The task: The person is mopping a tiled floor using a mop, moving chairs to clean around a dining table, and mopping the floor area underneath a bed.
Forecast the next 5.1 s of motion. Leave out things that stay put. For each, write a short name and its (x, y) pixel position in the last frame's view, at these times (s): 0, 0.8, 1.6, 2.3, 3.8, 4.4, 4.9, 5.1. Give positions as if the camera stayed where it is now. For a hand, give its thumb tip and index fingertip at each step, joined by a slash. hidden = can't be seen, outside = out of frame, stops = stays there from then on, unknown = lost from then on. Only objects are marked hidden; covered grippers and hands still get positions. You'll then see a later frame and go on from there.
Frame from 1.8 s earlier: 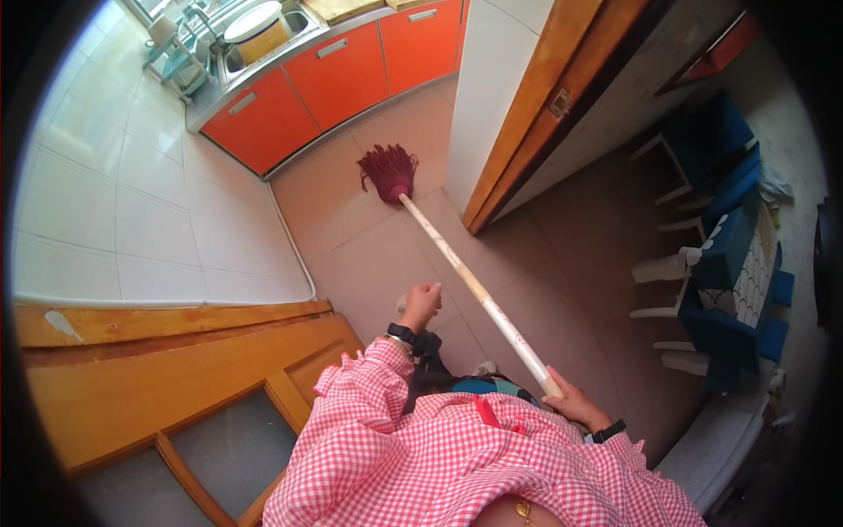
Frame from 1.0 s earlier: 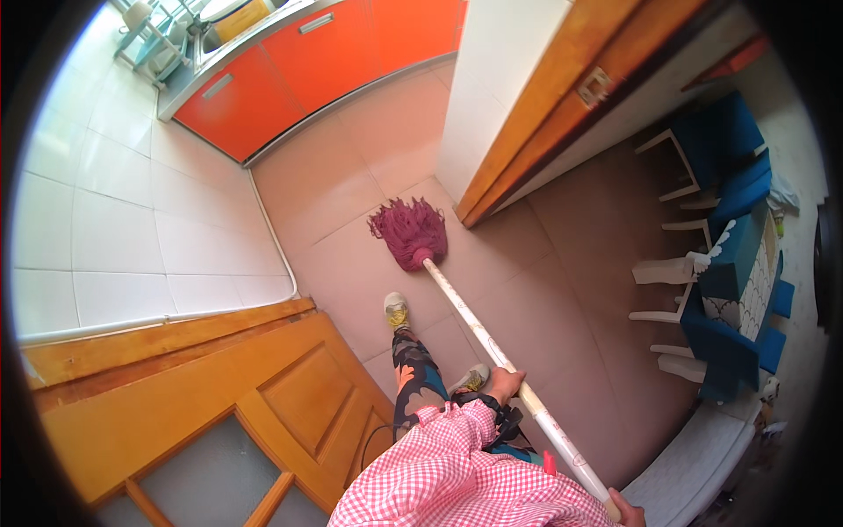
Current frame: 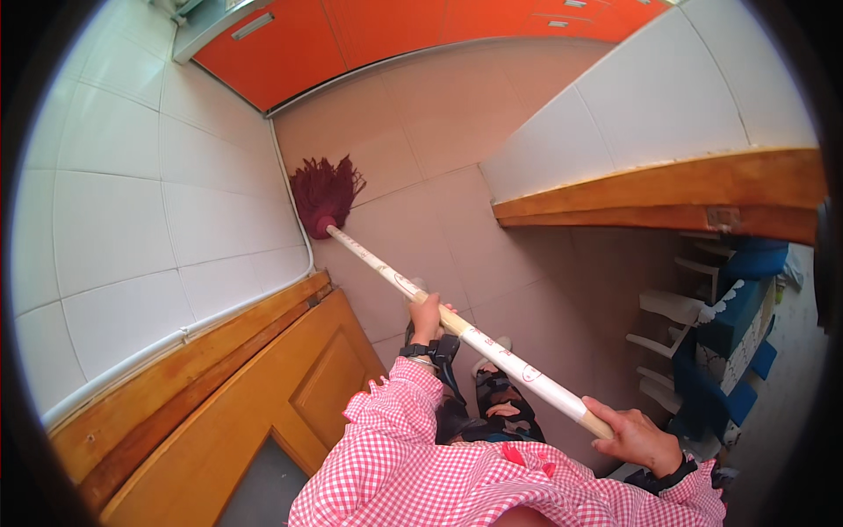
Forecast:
maroon string mop with white handle: (402, 283) (570, 347) (415, 344) (500, 407) (531, 395) (487, 424) (550, 461) (574, 466)
left hand: (436, 291)/(435, 292) (573, 347)/(565, 346) (432, 320)/(427, 320) (513, 377)/(510, 375) (533, 384)/(525, 386) (491, 399)/(487, 396) (547, 438)/(540, 434) (568, 449)/(561, 447)
right hand: (597, 444)/(590, 400) (631, 513)/(642, 485) (568, 486)/(564, 454) (639, 503)/(635, 489) (611, 519)/(612, 496) (604, 516)/(600, 496) outside/(619, 525) outside

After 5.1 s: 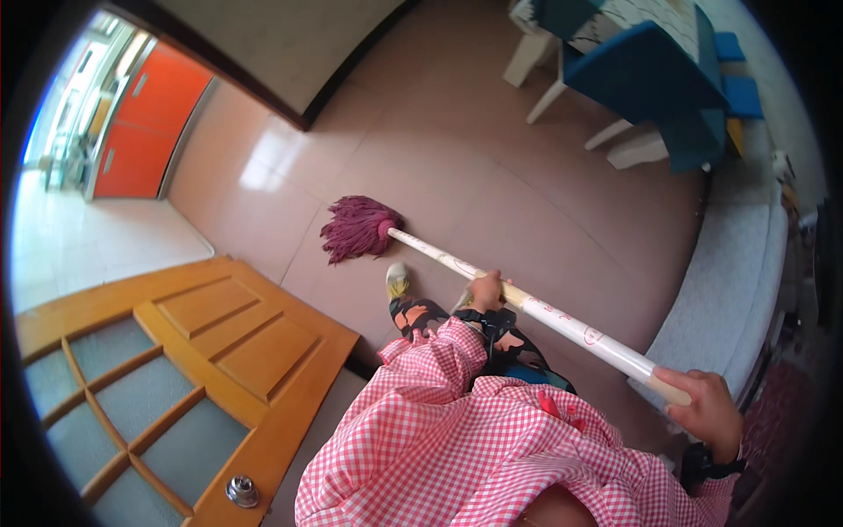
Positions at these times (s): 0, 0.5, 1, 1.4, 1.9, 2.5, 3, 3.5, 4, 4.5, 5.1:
maroon string mop with white handle: (464, 267) (535, 273) (389, 275) (309, 307) (386, 319) (416, 237) (321, 137) (342, 131) (433, 94) (477, 29) outside
left hand: (496, 266)/(494, 271) (572, 282)/(566, 289) (444, 268)/(442, 275) (359, 288)/(364, 292) (430, 296)/(433, 298) (455, 235)/(455, 240) (365, 159)/(365, 170) (384, 164)/(384, 176) (454, 148)/(455, 159) (490, 76)/(485, 85) (520, 22)/(512, 26)
right hand: (672, 407)/(666, 370) (677, 481)/(691, 443) (611, 442)/(608, 393) (479, 406)/(459, 358) (615, 397)/(593, 370) (656, 319)/(643, 285) (481, 164)/(474, 151) (538, 151)/(513, 128) (645, 128)/(626, 109) (634, 73)/(625, 75) outside/(553, 19)

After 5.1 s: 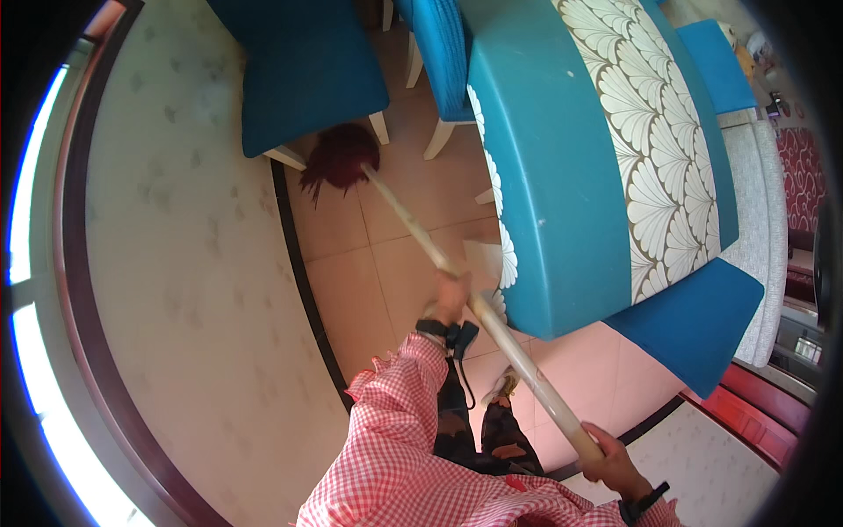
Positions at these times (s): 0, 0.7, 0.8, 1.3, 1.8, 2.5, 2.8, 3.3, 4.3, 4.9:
maroon string mop with white handle: (435, 253) (403, 211) (410, 236) (483, 372) (502, 413) (467, 298) (464, 365) (482, 335) (483, 308) (444, 394)
left hand: (469, 269)/(458, 268) (420, 229)/(420, 234) (438, 246)/(428, 249) (513, 384)/(497, 381) (527, 435)/(510, 431) (488, 321)/(481, 323) (484, 393)/(470, 388) (500, 378)/(482, 365) (496, 349)/(485, 341) (456, 421)/(448, 411)
right hand: (577, 465)/(583, 425) (508, 387)/(510, 347) (522, 422)/(523, 383) (561, 516)/(566, 490) outside (533, 507)/(535, 474) outside/(519, 512) (473, 504)/(472, 481) (458, 494)/(458, 473) outside

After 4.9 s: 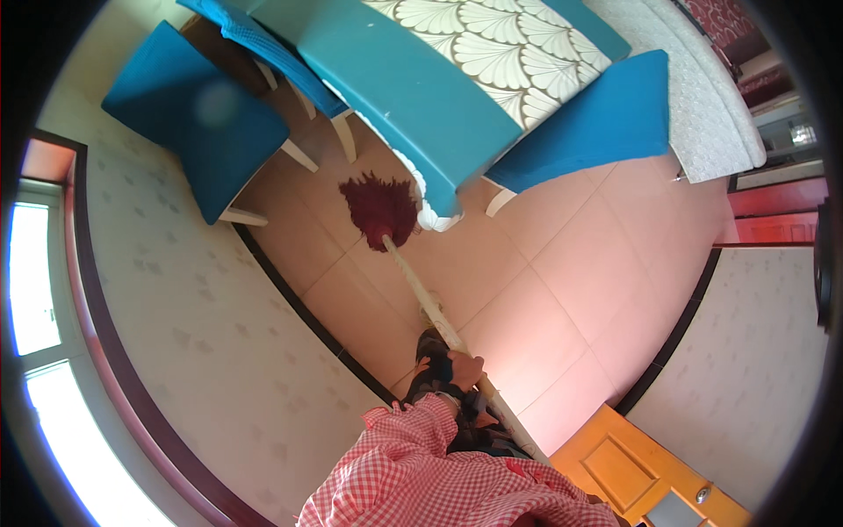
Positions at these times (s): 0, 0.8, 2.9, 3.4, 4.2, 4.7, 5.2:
maroon string mop with white handle: (443, 327) (418, 225) (530, 352) (633, 317) (656, 216) (628, 239) (596, 199)
left hand: (481, 356)/(469, 352) (447, 257)/(440, 251) (540, 351)/(531, 350) (612, 328)/(605, 335) (610, 218)/(609, 227) (609, 264)/(604, 269) (581, 227)/(570, 227)
right hand: (543, 486)/(536, 465) (528, 429)/(527, 414) (683, 469)/(686, 444) (737, 441)/(745, 420) (734, 282)/(730, 271) (726, 331)/(717, 322) (700, 306)/(690, 297)

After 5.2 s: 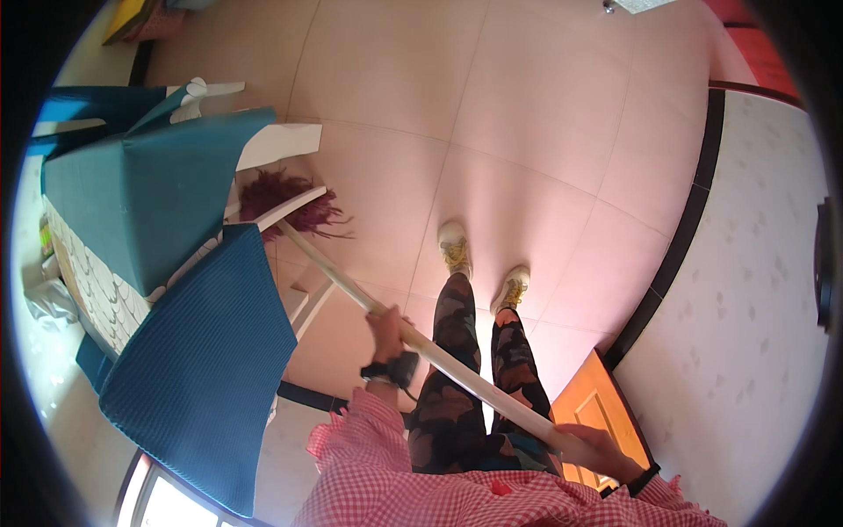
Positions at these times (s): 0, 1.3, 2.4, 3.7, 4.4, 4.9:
maroon string mop with white handle: (369, 303) (601, 240) (427, 450) (563, 373) (607, 330) (550, 438)
left hand: (397, 303)/(387, 306) (622, 220)/(612, 218) (432, 383)/(442, 373) (566, 272)/(567, 267) (619, 232)/(610, 233) (538, 383)/(543, 374)
right hand: (558, 454)/(556, 426) (770, 427)/(780, 392) outside unknown

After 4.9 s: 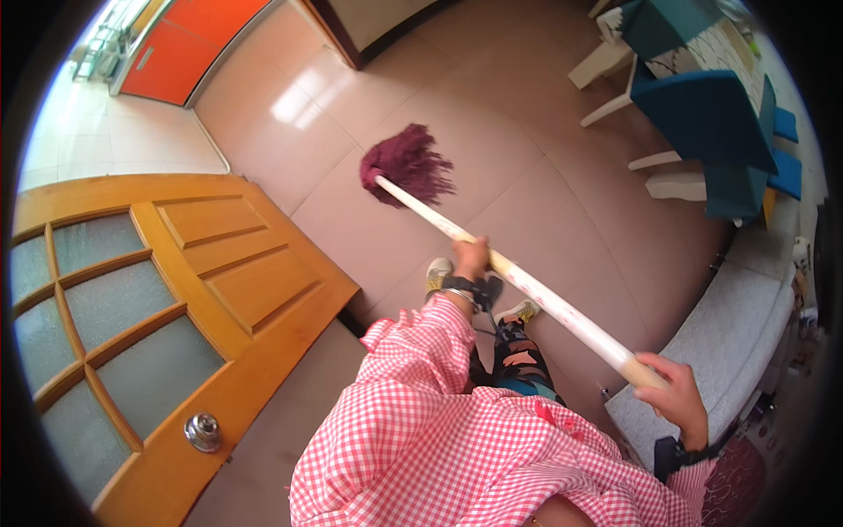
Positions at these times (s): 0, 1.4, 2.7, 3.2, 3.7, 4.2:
maroon string mop with white handle: (454, 232) (577, 343) (524, 299) (518, 276) (521, 262) (546, 258)
wooden door with glass panes: (171, 283) (171, 283) (143, 309) (122, 296) (113, 309) (98, 316)
left hand: (484, 234)/(469, 239) (589, 336)/(571, 336) (282, 345)/(285, 339) (292, 350)/(288, 347) (287, 356)/(275, 354) (247, 384)/(236, 382)
right hand: (639, 390)/(639, 358) (668, 488)/(678, 466) (704, 391)/(706, 369) (709, 378)/(710, 364) (735, 319)/(738, 307) (731, 309)/(732, 300)

